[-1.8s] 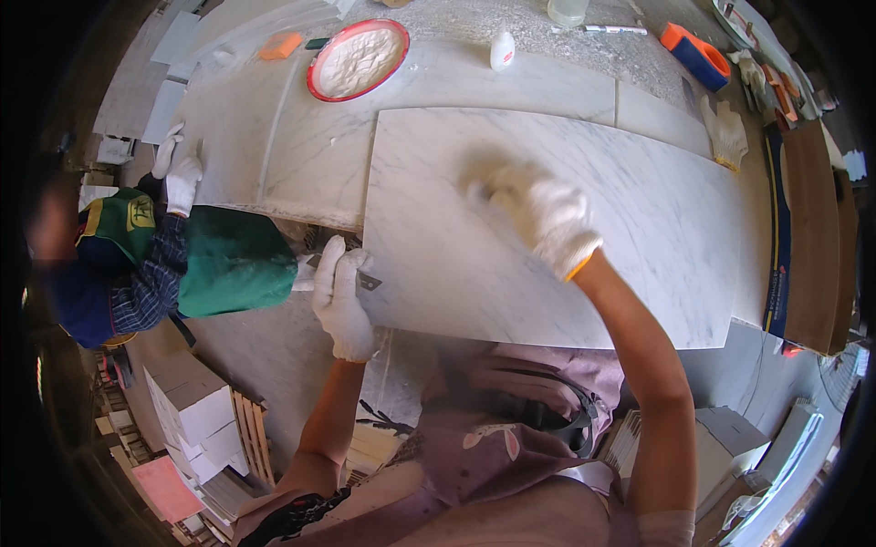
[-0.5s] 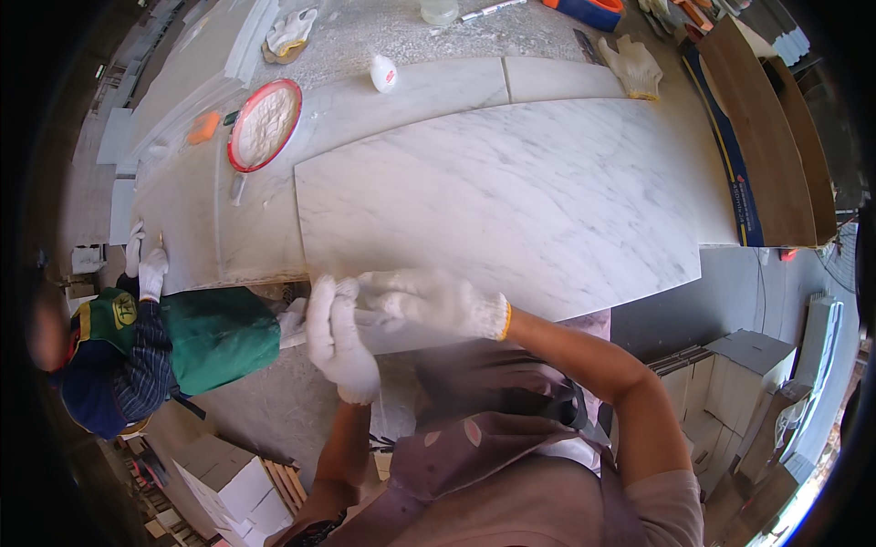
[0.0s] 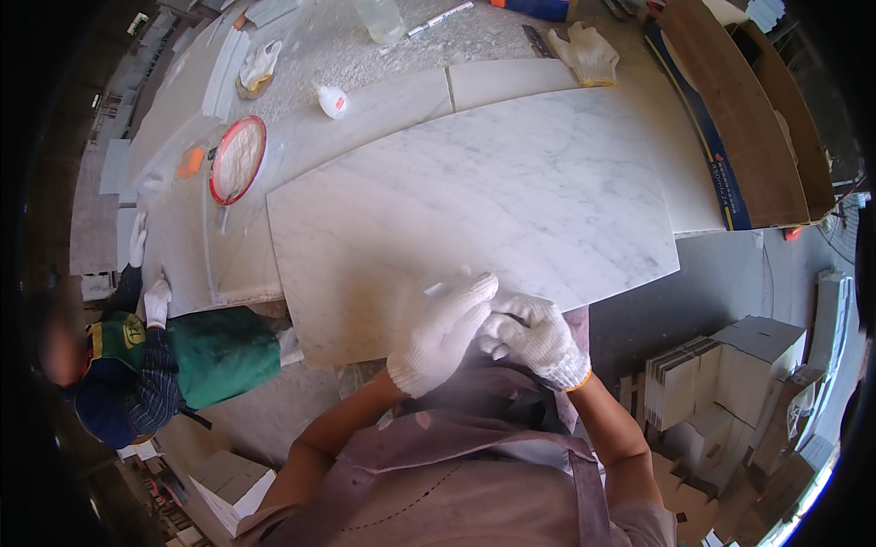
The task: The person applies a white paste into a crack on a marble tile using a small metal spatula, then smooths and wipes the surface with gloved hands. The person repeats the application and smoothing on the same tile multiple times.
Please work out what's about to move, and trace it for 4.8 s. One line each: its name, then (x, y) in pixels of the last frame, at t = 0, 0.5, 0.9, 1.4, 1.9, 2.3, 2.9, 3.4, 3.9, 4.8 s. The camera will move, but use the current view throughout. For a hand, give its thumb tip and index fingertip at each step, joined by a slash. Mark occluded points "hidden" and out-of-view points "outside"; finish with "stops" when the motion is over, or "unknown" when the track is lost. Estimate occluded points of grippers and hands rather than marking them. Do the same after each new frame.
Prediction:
small metal spatula blade: (451, 321) (572, 306) (641, 304) (522, 340) (476, 362) (470, 355) (516, 279) (481, 250) (472, 262) (455, 201)
left hand: (475, 311)/(482, 284) (508, 253)/(511, 200) (503, 339)/(510, 288) (457, 306)/(436, 250) (453, 360)/(456, 327) (436, 303)/(429, 262) (452, 389)/(461, 367) (453, 388)/(461, 370) (455, 388)/(464, 368) (469, 384)/(480, 361)
right hand: (488, 319)/(477, 303) (577, 319)/(570, 311) (617, 331)/(606, 319) (527, 361)/(521, 345) (499, 372)/(496, 354) (493, 378)/(486, 358) (541, 313)/(533, 281) (510, 283)/(502, 254) (509, 280)/(492, 252) (468, 240)/(469, 214)

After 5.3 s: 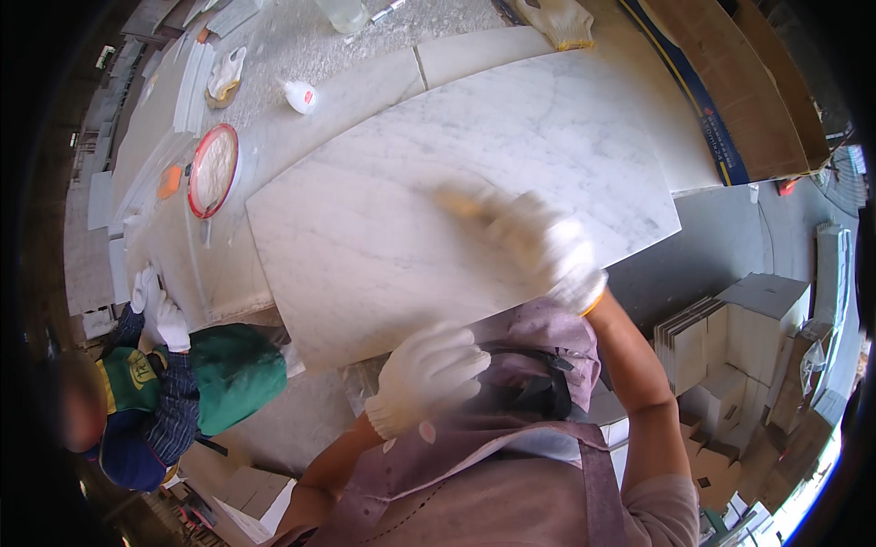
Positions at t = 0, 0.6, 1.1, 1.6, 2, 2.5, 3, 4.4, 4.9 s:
small metal spatula blade: (465, 205) (533, 109) (452, 164) (442, 127) (385, 284) (421, 262) (461, 238) hidden hidden
left hand: (468, 382)/(483, 360) (477, 373)/(489, 353) (479, 373)/(492, 351) (477, 378)/(490, 355) (479, 384)/(493, 360) (443, 388)/(457, 372) (422, 298)/(413, 263) (457, 298)/(459, 294) (564, 222)/(585, 190)
right hand: (507, 234)/(493, 215) (560, 138)/(553, 113) (476, 190)/(447, 158) (475, 147)/(448, 119) (422, 289)/(393, 274) (467, 323)/(440, 314) (487, 273)/(474, 244) (481, 311)/(478, 292) (532, 282)/(545, 248)

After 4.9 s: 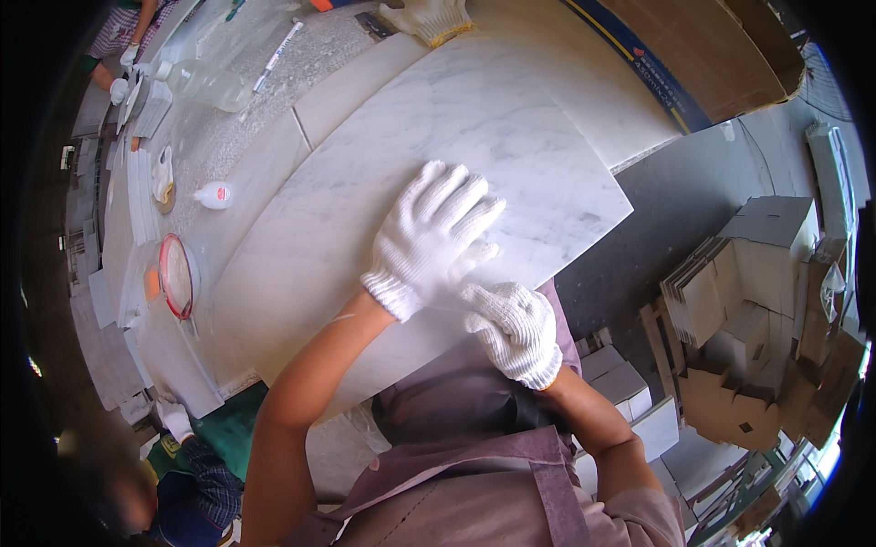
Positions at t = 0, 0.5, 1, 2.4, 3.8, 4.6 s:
small metal spatula blade: hidden hidden hidden (187, 263) (192, 268) (277, 205)
left hand: (484, 243)/(497, 203) (491, 211)/(493, 187) (489, 203)/(488, 190) (311, 235)/(312, 209) (292, 241)/(294, 216) (281, 247)/(276, 234)
right hand: (455, 324)/(457, 288) (449, 331)/(443, 295) (453, 324)/(454, 289) (189, 261)/(194, 253) (189, 274)/(198, 270) (296, 208)/(303, 191)

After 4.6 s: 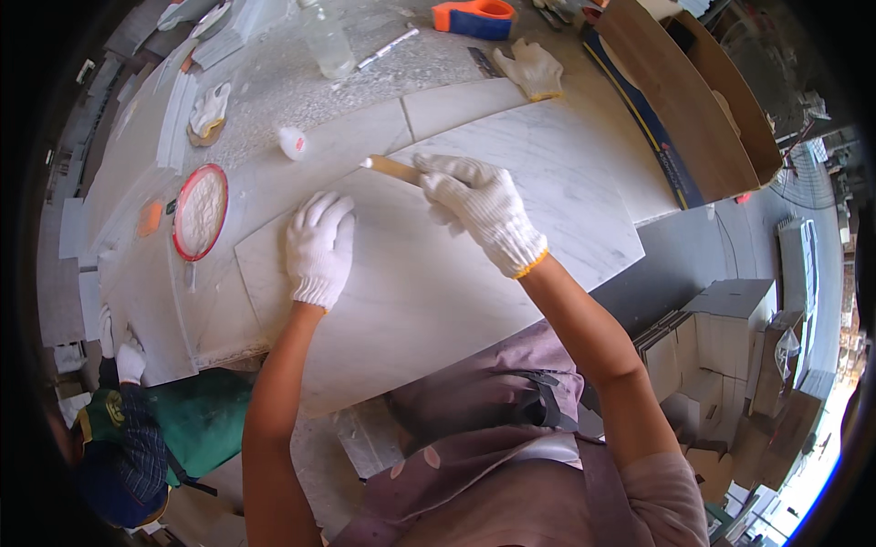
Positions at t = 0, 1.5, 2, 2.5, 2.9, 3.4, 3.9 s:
small metal spatula blade: (394, 170) (625, 245) (580, 215) (561, 198) (563, 186) (611, 186) (609, 187)
small white glue bottle with red label: (292, 142) (286, 143) (294, 140) (406, 145) (450, 156) (505, 163) (535, 169)
left hand: (347, 218)/(347, 204) (306, 150)/(260, 145) (310, 137)/(289, 144) (412, 150)/(393, 133) (454, 169)/(440, 147) (488, 173)/(498, 143) (504, 163)/(531, 151)
right hand: (423, 178)/(418, 169) (617, 264)/(607, 252) (599, 241)/(591, 212) (575, 231)/(568, 199) (582, 210)/(568, 183) (607, 224)/(617, 196) (604, 223)/(616, 193)

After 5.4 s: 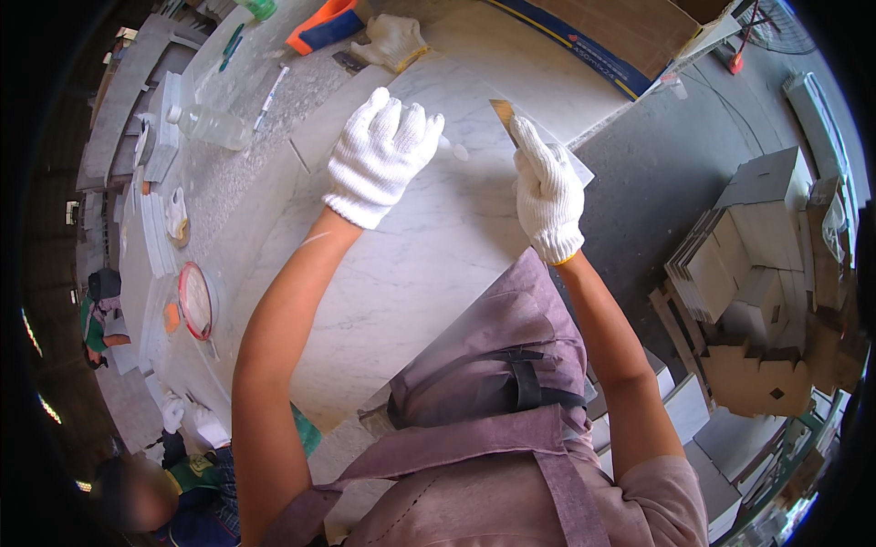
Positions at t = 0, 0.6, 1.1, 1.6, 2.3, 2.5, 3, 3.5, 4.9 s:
small metal spatula blade: (506, 119) (504, 118) (504, 118) (504, 118) (511, 119) (519, 122) (530, 124) (541, 119) (537, 105)
small white glue bottle with red label: (433, 139) (440, 139) (442, 140) (444, 140) (406, 141) (332, 145) (263, 187) stops
left hand: (416, 134)/(434, 119) (426, 128)/(435, 118) (430, 128)/(429, 121) (431, 127)/(428, 122) (393, 149)/(399, 121) (346, 155)/(326, 136) (280, 187)/(265, 191) (300, 212)/(257, 201) (479, 167)/(462, 117)
right hand: (520, 158)/(514, 120) (519, 159)/(513, 122) (518, 161)/(511, 123) (518, 160)/(510, 121) (526, 162)/(523, 122) (530, 162)/(532, 123) (541, 164)/(545, 125) (542, 156)/(556, 112) (549, 132)/(551, 112)

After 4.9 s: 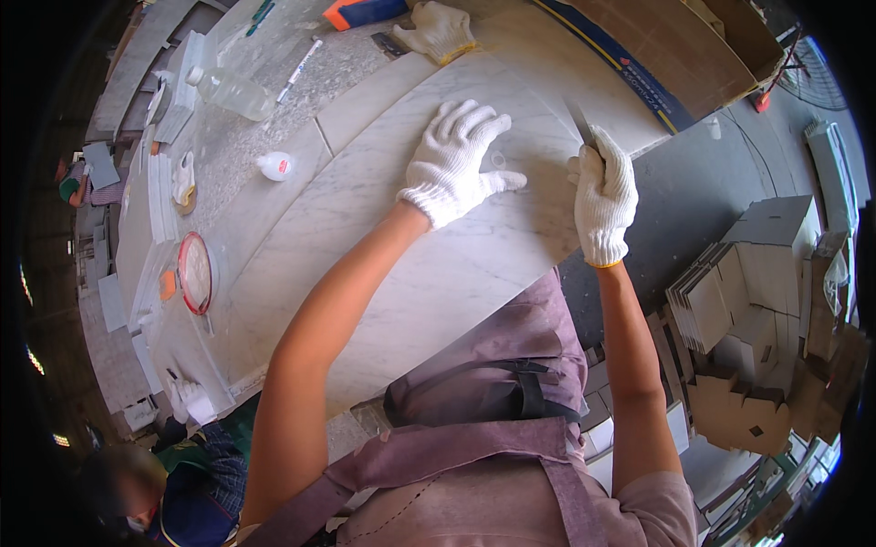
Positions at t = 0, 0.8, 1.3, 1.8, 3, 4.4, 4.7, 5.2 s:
small metal spatula blade: (580, 123) (580, 124) (580, 123) (579, 123) (499, 145) (480, 148) (477, 173) (482, 157)
left hand: (513, 176)/(503, 122) (499, 189)/(502, 153) (508, 153)/(504, 117) (486, 179)/(490, 131) (532, 338)/(548, 286) (480, 312)/(501, 288) (480, 310)/(501, 287) (474, 310)/(506, 280)
right hand: (588, 153)/(593, 133) (587, 154)/(592, 134) (584, 155)/(591, 133) (587, 154)/(593, 134) (533, 166)/(518, 136) (525, 162)/(497, 139) (529, 176)/(492, 156) (528, 160)/(500, 143)

